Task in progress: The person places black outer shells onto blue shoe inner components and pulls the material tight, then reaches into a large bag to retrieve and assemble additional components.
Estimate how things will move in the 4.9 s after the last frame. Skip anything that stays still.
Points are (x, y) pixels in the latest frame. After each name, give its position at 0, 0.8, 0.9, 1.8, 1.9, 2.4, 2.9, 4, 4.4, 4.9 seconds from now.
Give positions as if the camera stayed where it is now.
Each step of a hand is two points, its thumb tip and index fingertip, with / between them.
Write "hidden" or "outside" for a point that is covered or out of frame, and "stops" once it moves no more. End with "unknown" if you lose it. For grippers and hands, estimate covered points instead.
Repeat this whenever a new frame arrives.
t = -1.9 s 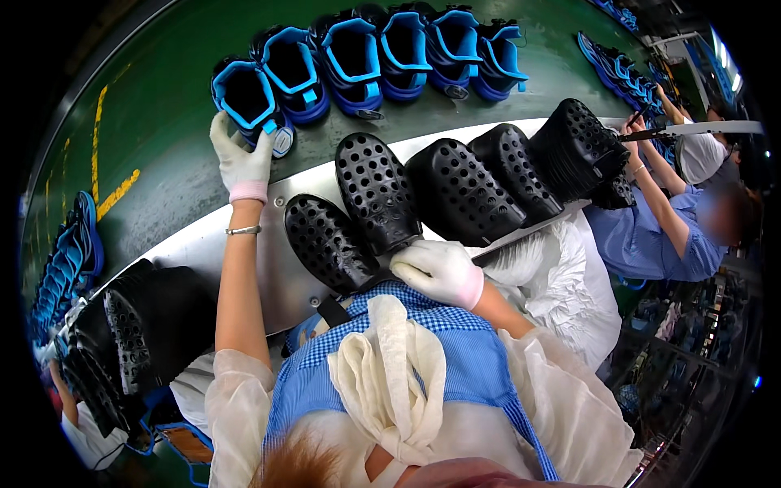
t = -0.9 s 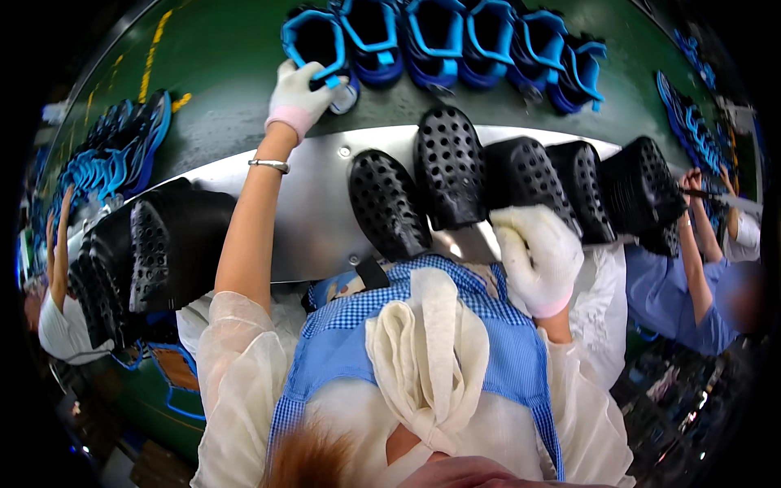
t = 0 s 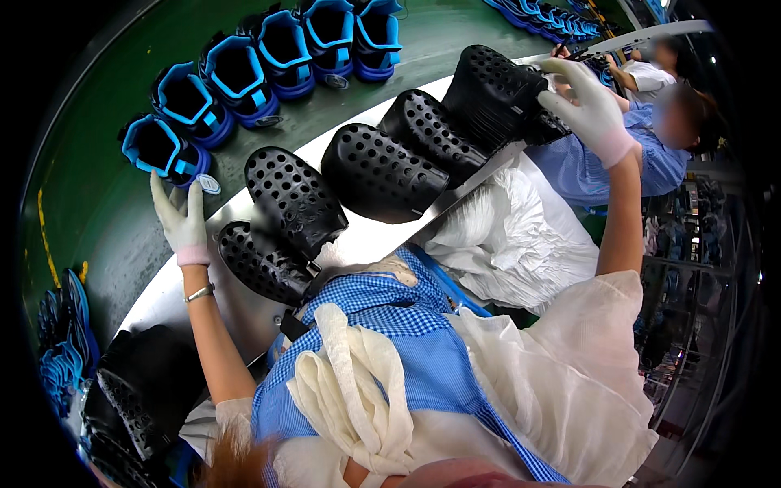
black and blue sneaker: (165, 149) (165, 149) (165, 149) (165, 149) (165, 149) (165, 149) (165, 149) (111, 199) (121, 205) (122, 215)
black perforated shoe insert: (503, 81) (498, 81) (499, 81) (497, 82) (496, 82) (502, 83) (430, 42) (139, 179) hidden hidden
left hand: (195, 182)/(156, 169) (173, 197)/(143, 189) (173, 198)/(145, 189) (172, 202)/(149, 193) (170, 204)/(148, 195) (169, 205)/(147, 198) (126, 211)/(109, 195) (158, 201)/(148, 195) (177, 194)/(173, 202) (175, 206)/(172, 211)
right hand: (549, 92)/(549, 65) (536, 108)/(533, 75) (537, 111)/(535, 79) (543, 104)/(531, 76) (540, 105)/(526, 76) (540, 108)/(529, 80) (493, 71)/(475, 14) (135, 183)/(150, 147) (136, 201)/(146, 186) (136, 198)/(134, 196)

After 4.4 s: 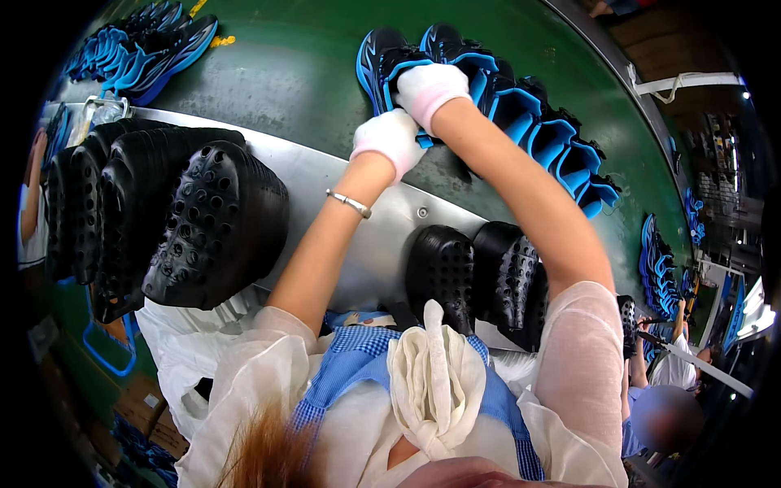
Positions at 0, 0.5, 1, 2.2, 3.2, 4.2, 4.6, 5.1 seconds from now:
black and blue sneaker: (386, 76) (372, 80) (383, 71) (326, 67) stops
black and blue sneaker: (459, 56) (459, 56) (459, 56) (402, 54) (434, 99) (384, 56) (372, 56) (363, 56)
black perforated shoe insert: hidden hidden hidden (620, 344) (543, 196) (394, 61) hidden hidden
left hand: (425, 140)/(408, 133) (412, 143)/(397, 136) (403, 125)/(383, 127) (397, 76)/(386, 59) (526, 194)/(533, 147) (405, 110)/(399, 98) (403, 109)/(388, 108) (394, 107)/(378, 106)
right hand: (399, 95)/(412, 96) (399, 91)/(392, 84) (460, 117)/(479, 117) (604, 366)/(620, 362) (573, 267)/(599, 232) (403, 52)/(438, 59) (388, 63)/(385, 58) (381, 63)/(379, 58)

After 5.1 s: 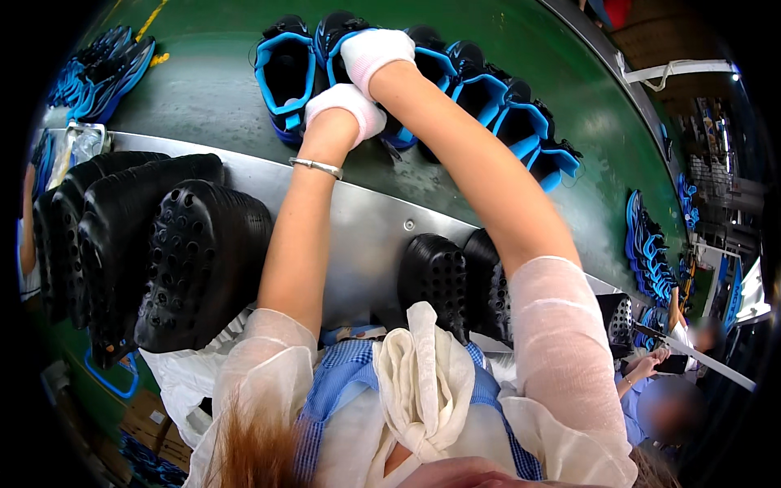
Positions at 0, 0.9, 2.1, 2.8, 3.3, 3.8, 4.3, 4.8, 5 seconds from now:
black and blue sneaker: (342, 59) (301, 57) stops
black and blue sneaker: (427, 76) (400, 65) (415, 93) (423, 86) (390, 65) (380, 66) (373, 73) (368, 60) (342, 55)
black perforated shoe insert: (622, 327) (622, 327) (641, 331) (415, 180) (421, 106) hidden hidden hidden hidden
left hand: (377, 111)/(360, 110) (398, 102)/(381, 86) (394, 127)/(385, 92) (387, 114)/(426, 106) (397, 110)/(392, 101) (408, 131)/(395, 122) (409, 127)/(391, 125) (387, 116)/(367, 118) (376, 99)/(354, 87)
right hand: (360, 66)/(359, 60) (659, 314)/(661, 301) (630, 360)/(644, 347) (459, 244)/(474, 185) (438, 128)/(472, 129) (401, 83)/(397, 80) (404, 96)/(397, 81) (458, 131)/(469, 123) (660, 286)/(661, 268)

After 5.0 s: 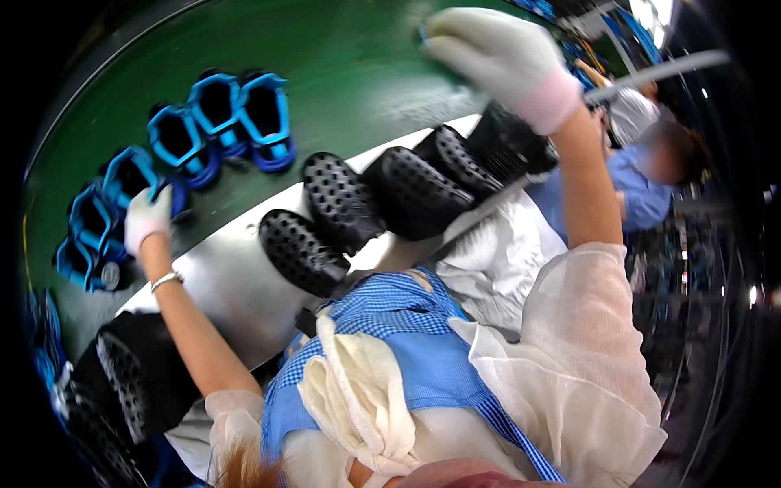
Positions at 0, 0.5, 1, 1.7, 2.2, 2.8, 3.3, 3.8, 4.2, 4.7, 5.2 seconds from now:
black and blue sneaker: (137, 181) (110, 216) stops
black and blue sneaker: (182, 144) (167, 149) (175, 153) (167, 152) (167, 152) (167, 152) (154, 157) (152, 161) (153, 163) (123, 196) (123, 196)
black and blue sneaker: (218, 112) (218, 112) (218, 112) (218, 112) (218, 112) (218, 112) (218, 112) (218, 112) (218, 112) (164, 139) (218, 119)
black perforated shoe insert: hidden (540, 143) (538, 140) (567, 130) (223, 173) (177, 165) hidden hidden hidden hidden hidden
left hand: (165, 186)/(154, 192) (185, 160)/(172, 158) (196, 167)/(182, 162) (189, 179)/(167, 165) (189, 182)/(218, 145) (165, 177)/(172, 176) (194, 178)/(188, 182) (192, 176)/(188, 179) (181, 182)/(177, 194) (183, 166)/(168, 156) (237, 150)/(223, 151)
right hand: (434, 47)/(431, 38) (550, 172)/(563, 157) (545, 168)/(558, 152) (573, 159)/(584, 146) (272, 181)/(251, 135) (174, 163)/(200, 146) (165, 165)/(165, 155) (161, 166)/(157, 158) (205, 138)/(209, 115) (554, 139)/(553, 127) (534, 159)/(537, 130)

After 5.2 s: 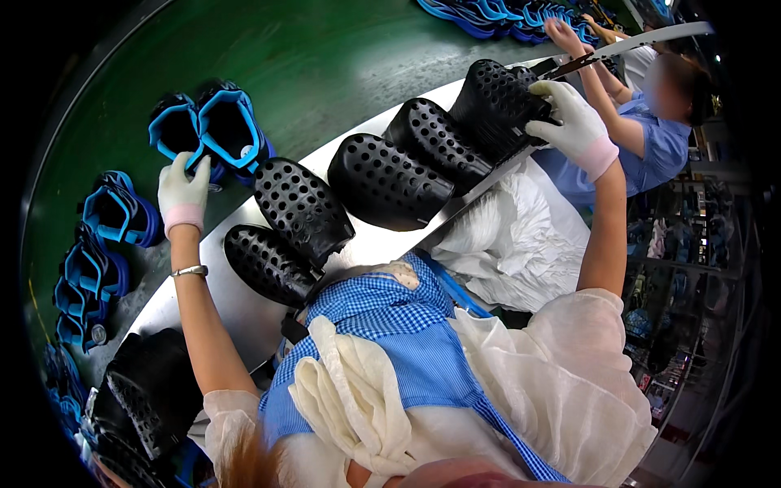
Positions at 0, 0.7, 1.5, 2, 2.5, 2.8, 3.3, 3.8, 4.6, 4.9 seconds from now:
black and blue sneaker: (179, 132) (176, 148) (136, 177) (145, 170) (160, 166) (158, 172) (150, 176) (134, 208) (115, 231) (115, 231)
black perforated shoe insert: (503, 90) (486, 44) (153, 229) (165, 165) hidden hidden hidden hidden hidden hidden
black perforated shoe insert: hidden hidden (524, 90) (524, 90) (524, 90) (524, 90) (524, 90) (524, 90) (546, 103) (520, 36)
left hand: (203, 159)/(192, 161) (204, 170)/(186, 169) (110, 222)/(128, 208) (194, 188)/(186, 180) (226, 170)/(217, 173) (223, 174)/(217, 176) (212, 176)/(204, 179) (162, 214)/(146, 211) (152, 207)/(138, 203) (146, 197)/(132, 184)
right hand: (534, 125)/(535, 89) (526, 98)/(534, 59) (162, 247)/(182, 200) (174, 154)/(194, 128) (185, 168)/(194, 157) (188, 160)/(184, 156) (168, 185)/(170, 170) (568, 82)/(568, 70) (559, 137)/(574, 120) (546, 95)/(569, 65)

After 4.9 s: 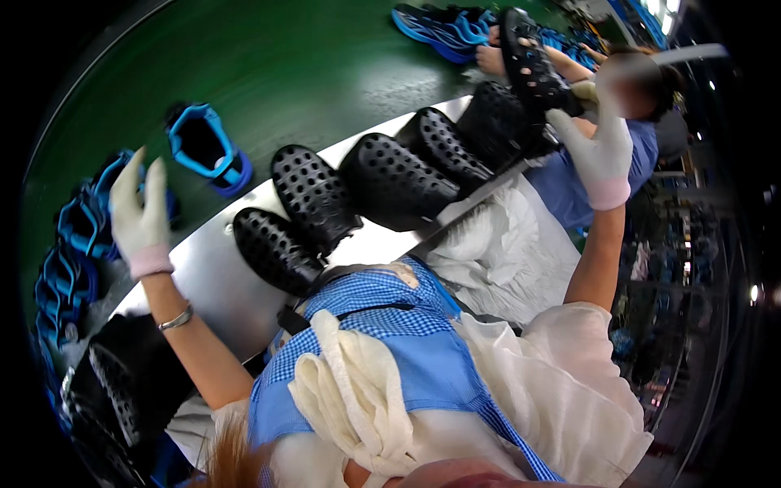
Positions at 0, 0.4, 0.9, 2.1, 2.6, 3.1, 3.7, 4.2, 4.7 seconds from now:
black and blue sneaker: (207, 146) (207, 146) (207, 146) (183, 144) (158, 158) (139, 169) stops
black perforated shoe insert: (532, 63) (196, 190) (215, 154) hidden hidden hidden hidden hidden hidden
left hand: (157, 166)/(143, 152) (163, 200)/(189, 155) (219, 186)/(207, 174) (242, 167)/(231, 172) (185, 179)/(170, 171) (230, 201)/(216, 188) (235, 197)/(230, 192) (238, 199)/(235, 194) (230, 203)/(223, 193)
right hand: (550, 116)/(572, 91) (235, 206)/(219, 161) (221, 156)/(255, 129) (202, 149)/(204, 145) (233, 111)/(250, 101) (363, 182)/(366, 168) (313, 332)/(311, 323) (285, 351)/(279, 343) (279, 330)/(274, 332)

